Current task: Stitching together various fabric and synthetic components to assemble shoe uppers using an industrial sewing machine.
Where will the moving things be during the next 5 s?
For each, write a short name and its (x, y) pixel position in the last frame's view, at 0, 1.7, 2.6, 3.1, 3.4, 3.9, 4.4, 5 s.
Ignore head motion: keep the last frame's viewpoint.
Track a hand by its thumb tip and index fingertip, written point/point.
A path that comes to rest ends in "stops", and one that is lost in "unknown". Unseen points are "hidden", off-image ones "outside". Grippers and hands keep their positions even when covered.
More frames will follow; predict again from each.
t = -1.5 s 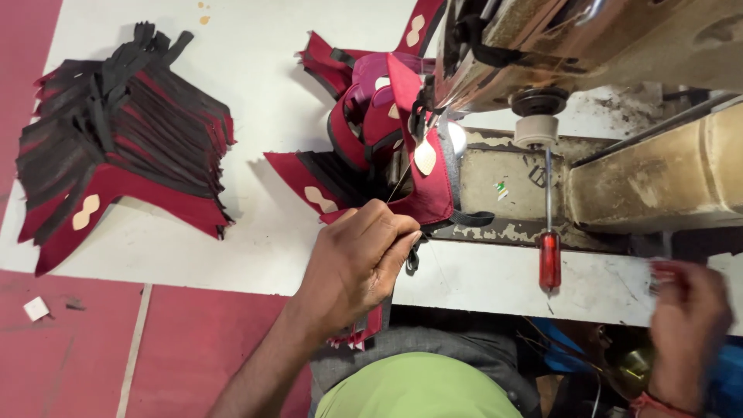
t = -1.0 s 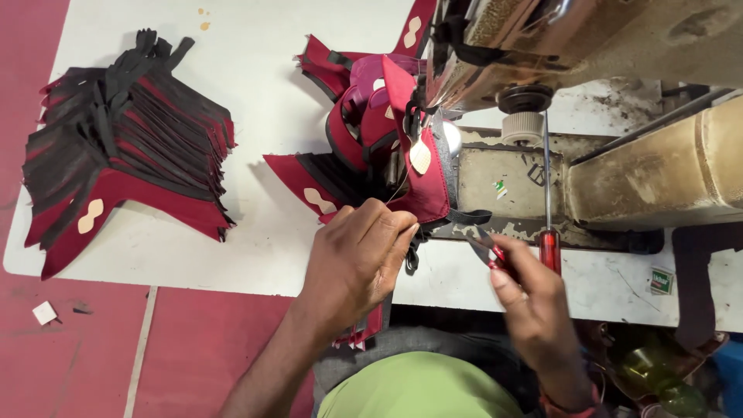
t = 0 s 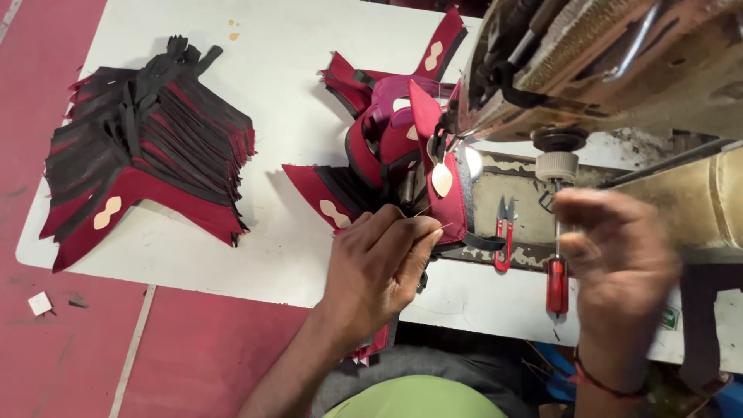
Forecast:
red shoe upper with black trim: (446, 195) (441, 149) (427, 211) stops
left hand: (436, 231)/(433, 227) (451, 198)/(452, 179) (424, 169)/(425, 152) (426, 167)/(420, 144) (426, 168)/(420, 142) (427, 171)/(423, 141) (428, 174)/(424, 137) (428, 169)/(421, 145)
right hand: (550, 243)/(575, 201) (646, 221)/(647, 254) (438, 181)/(436, 150) (442, 182)/(443, 154) (443, 183)/(444, 156) (445, 183)/(444, 155) (444, 184)/(446, 154) (452, 161)/(454, 149)

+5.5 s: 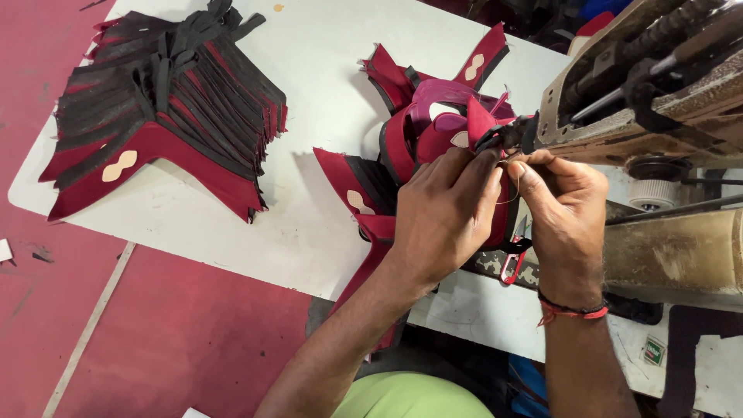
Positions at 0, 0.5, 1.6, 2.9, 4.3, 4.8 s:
red shoe upper with black trim: (500, 217) (493, 205) (489, 205) (494, 190) (489, 208) (512, 212)
left hand: (494, 171)/(493, 152) (491, 176)/(496, 155) (497, 174)/(507, 143) (489, 177)/(509, 148) (498, 176)/(512, 144) (512, 178)/(514, 148)
right hand: (514, 169)/(510, 165) (562, 208)/(556, 204) (552, 188)/(545, 149) (537, 203)/(531, 162) (538, 225)/(555, 184) (508, 244)/(530, 202)

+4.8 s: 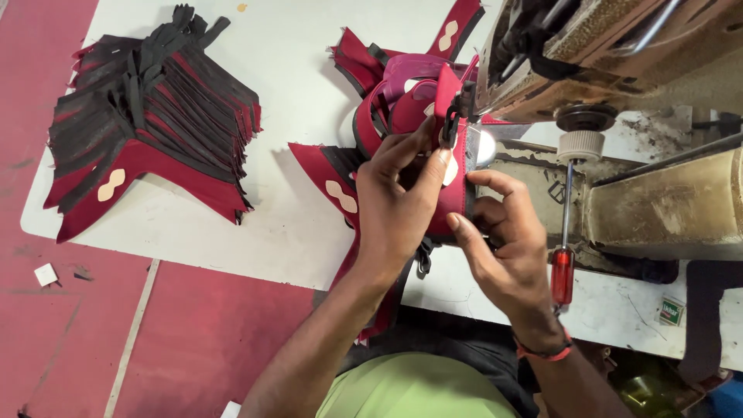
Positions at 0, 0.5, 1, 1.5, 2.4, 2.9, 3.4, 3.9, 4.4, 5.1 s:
red shoe upper with black trim: (450, 192) (466, 193) (419, 177) (427, 183) (459, 173) (466, 143) (438, 152) (427, 155) (442, 151) (441, 165)
left hand: (442, 156)/(443, 123) (451, 171)/(443, 119) (430, 156)/(465, 80) (445, 146)/(451, 78) (430, 139)/(431, 89) (426, 139)/(447, 109) (411, 163)/(421, 123) (417, 169)/(414, 134) (441, 175)/(422, 140) (436, 159)/(445, 83)
right hand: (454, 226)/(471, 179) (490, 206)/(480, 177) (417, 207)/(420, 195) (460, 191)/(449, 175) (525, 200)/(527, 159) (474, 220)/(479, 182) (475, 180)/(452, 142) (423, 225)/(442, 178) (453, 224)/(466, 179) (407, 210)/(415, 199)

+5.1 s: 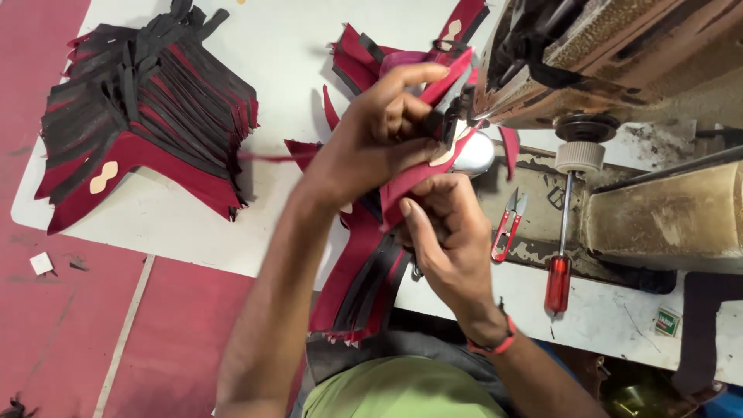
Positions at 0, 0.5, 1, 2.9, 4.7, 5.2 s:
red shoe upper with black trim: (441, 163) (431, 158) (446, 154) (501, 177) (452, 175) (442, 111)
left hand: (437, 157)/(448, 80) (436, 150)/(450, 91) (437, 146)/(427, 95) (476, 38)/(484, 60) (452, 150)/(458, 103) (432, 83)/(457, 67)
right hand: (406, 208)/(415, 197) (423, 202)/(423, 184) (471, 194)/(455, 174) (576, 152)/(577, 159) unknown

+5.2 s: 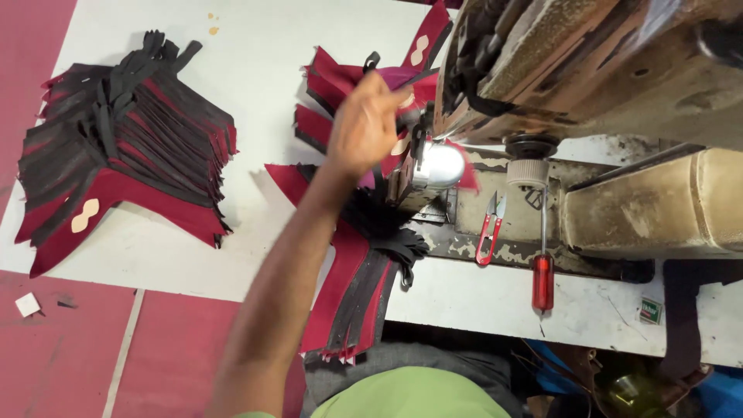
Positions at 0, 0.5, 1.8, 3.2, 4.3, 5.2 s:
red shoe upper with black trim: (401, 128) (243, 149) stops
red shoe upper with black trim: (351, 242) (346, 248) (414, 228) (389, 192) (406, 209) (377, 189)
left hand: (389, 101)/(411, 84) (330, 168)/(326, 147) (385, 182)/(387, 156) (377, 167)/(384, 135) (386, 184)/(378, 141) (382, 171)/(411, 139)

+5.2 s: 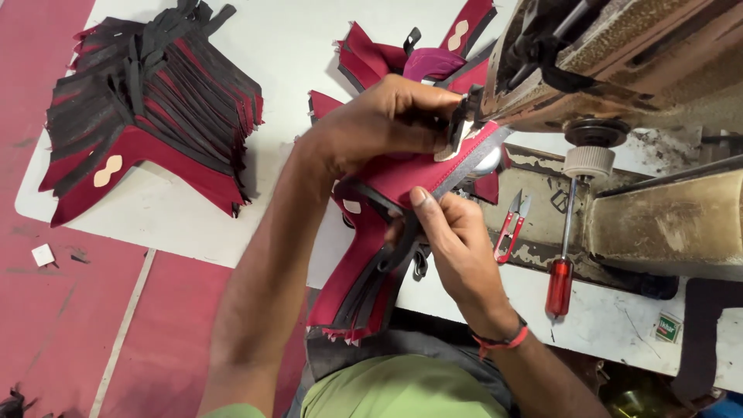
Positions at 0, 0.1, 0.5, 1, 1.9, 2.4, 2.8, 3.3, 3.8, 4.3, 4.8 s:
red shoe upper with black trim: (418, 174) (416, 172) (443, 185) (464, 170) (475, 168) (482, 167) (474, 171) (463, 145) (426, 156) (438, 160) (453, 165)
left hand: (439, 154)/(476, 124) (436, 150)/(474, 122) (446, 145)/(446, 91) (438, 150)/(431, 88) (444, 148)/(439, 80) (450, 145)/(445, 80) (473, 92)/(475, 102) (408, 162)/(426, 124) (406, 171)/(419, 137) (429, 179)/(429, 144) (448, 169)/(445, 131)
right hand: (416, 197)/(401, 227) (415, 192)/(393, 213) (468, 193)/(458, 223) (500, 169)/(489, 194) unknown

